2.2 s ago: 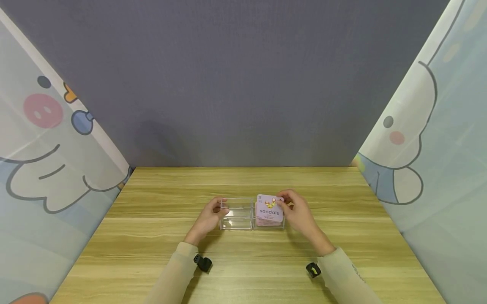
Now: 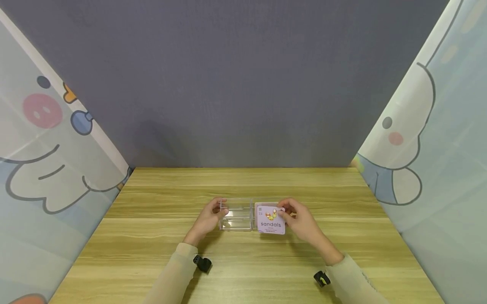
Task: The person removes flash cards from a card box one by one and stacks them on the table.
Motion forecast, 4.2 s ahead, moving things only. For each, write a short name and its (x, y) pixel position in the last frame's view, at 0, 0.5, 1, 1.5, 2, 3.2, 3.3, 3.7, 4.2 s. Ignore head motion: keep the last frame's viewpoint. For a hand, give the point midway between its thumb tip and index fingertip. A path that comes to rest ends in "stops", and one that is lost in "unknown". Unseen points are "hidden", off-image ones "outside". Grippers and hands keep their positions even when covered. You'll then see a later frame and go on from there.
purple sandals flash card: (271, 220) (272, 225) (272, 228) (273, 232) (272, 236) (272, 244) (272, 244) (271, 247) (271, 250)
right hand: (279, 215) (279, 219) (280, 222) (279, 226) (277, 230) (278, 238) (277, 238) (277, 241) (276, 244)

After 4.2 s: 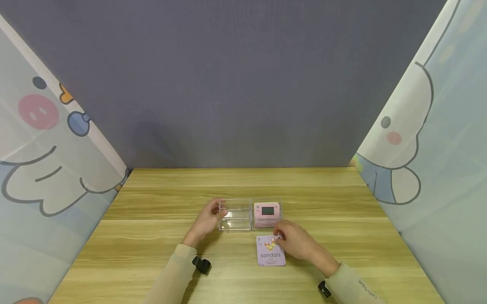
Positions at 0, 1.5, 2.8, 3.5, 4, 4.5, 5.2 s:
right hand: (276, 244) (276, 248) (277, 232) (279, 221) (279, 213) (278, 210) (276, 209)

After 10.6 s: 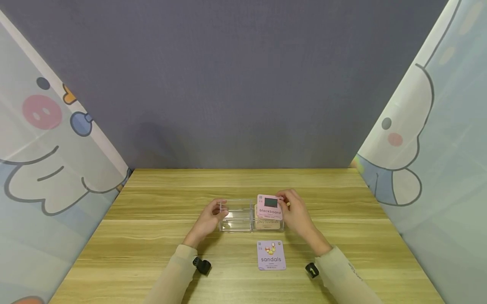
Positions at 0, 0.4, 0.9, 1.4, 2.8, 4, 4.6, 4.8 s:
pink blackboard flash card: (270, 207) (271, 209) (270, 210) (270, 212) (271, 220) (270, 233) (270, 236) (270, 237)
right hand: (278, 202) (279, 204) (278, 206) (278, 208) (280, 216) (277, 227) (277, 231) (276, 232)

